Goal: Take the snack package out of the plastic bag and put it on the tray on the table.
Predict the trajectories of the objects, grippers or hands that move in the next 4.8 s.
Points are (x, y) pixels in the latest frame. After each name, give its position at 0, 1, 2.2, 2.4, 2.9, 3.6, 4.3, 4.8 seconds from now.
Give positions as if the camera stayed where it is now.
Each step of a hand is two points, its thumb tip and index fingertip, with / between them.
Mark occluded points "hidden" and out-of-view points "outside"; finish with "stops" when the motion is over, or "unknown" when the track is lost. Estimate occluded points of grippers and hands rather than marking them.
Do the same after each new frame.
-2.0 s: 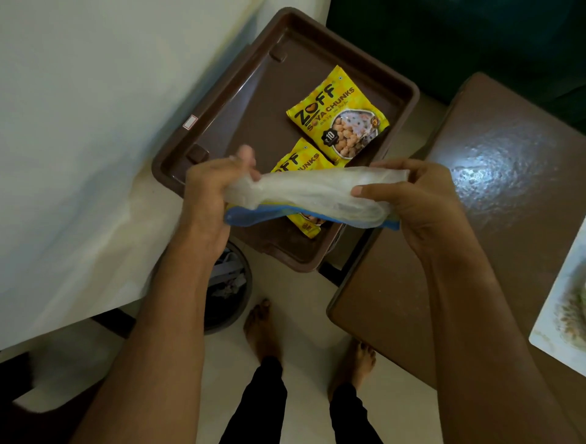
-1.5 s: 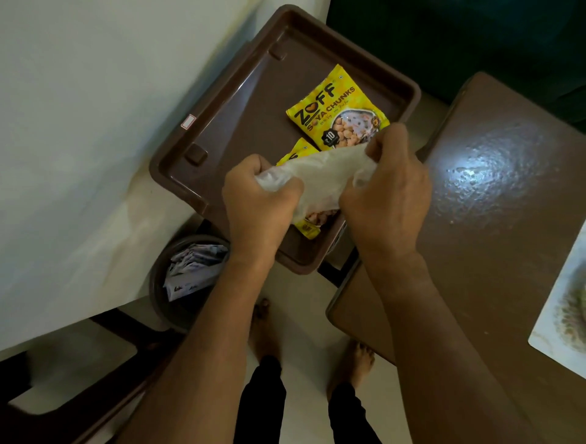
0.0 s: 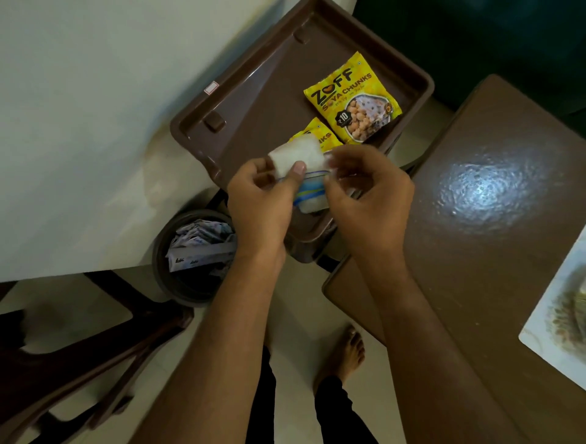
clear plastic bag with blue zip: (304, 172) (182, 227) (214, 251) (209, 251) (222, 244) (222, 244) hidden hidden
yellow Zoff soya chunks packet: (317, 142) (317, 142) (317, 142) (317, 142) (317, 142) (311, 160) (298, 153) (286, 159)
left hand: (300, 164)/(287, 163) (163, 233)/(154, 231) (205, 269)/(202, 256) (201, 261)/(200, 245) (182, 201)/(179, 167) (299, 161)/(282, 144) (299, 162)/(291, 125) (288, 152)/(288, 109)
right hand: (329, 176)/(333, 153) (192, 233)/(184, 218) (231, 279)/(223, 266) (224, 271)/(220, 250) (216, 213)/(228, 174) (334, 166)/(345, 136) (301, 153)/(313, 131) (310, 136)/(316, 132)

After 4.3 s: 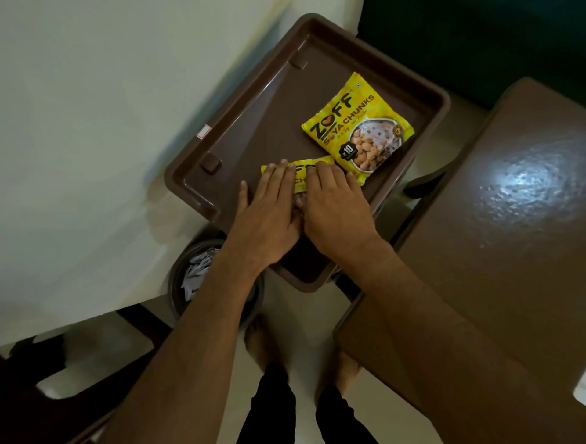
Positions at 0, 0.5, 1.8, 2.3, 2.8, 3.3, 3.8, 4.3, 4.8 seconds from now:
yellow Zoff soya chunks packet: (299, 190) (287, 198) (289, 201) (285, 203) (272, 171) (286, 163) (407, 204) outside outside
yellow Zoff soya chunks packet: (358, 127) (358, 127) (353, 139) (355, 142) (369, 132) (397, 168) (509, 254) outside outside
left hand: (299, 201)/(289, 161) (287, 191)/(285, 143) (294, 153)/(268, 126) (294, 195)/(274, 170) (279, 163)/(272, 150) (292, 136)/(293, 139) (436, 181)/(416, 182) outside outside
right hand: (300, 193)/(314, 165) (309, 175)/(315, 169) (365, 156)/(376, 112) (336, 147)/(395, 115) (359, 121)/(370, 119) (387, 154)/(406, 150) (521, 243)/(524, 232) outside outside

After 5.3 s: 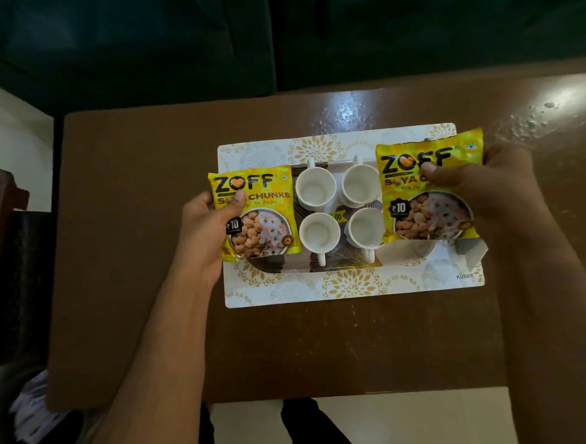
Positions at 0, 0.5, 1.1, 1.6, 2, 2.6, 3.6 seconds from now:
yellow Zoff soya chunks packet: (255, 213) (259, 219) (264, 222) (263, 225) (264, 227) (264, 220) (259, 221)
yellow Zoff soya chunks packet: (429, 188) (442, 189) (427, 197) (412, 201) (409, 206) (408, 207) (418, 208)
left hand: (244, 194)/(244, 190) (251, 200)/(251, 195) (258, 203)/(258, 196) (250, 192)/(246, 197) (252, 204)/(239, 203) (262, 197)/(226, 181) (320, 216)/(318, 204)
right hand: (419, 168)/(430, 162) (433, 169)/(444, 161) (419, 180)/(433, 176) (424, 170)/(436, 165) (416, 188)/(442, 161) (416, 184)/(440, 161) (372, 216)/(373, 201)

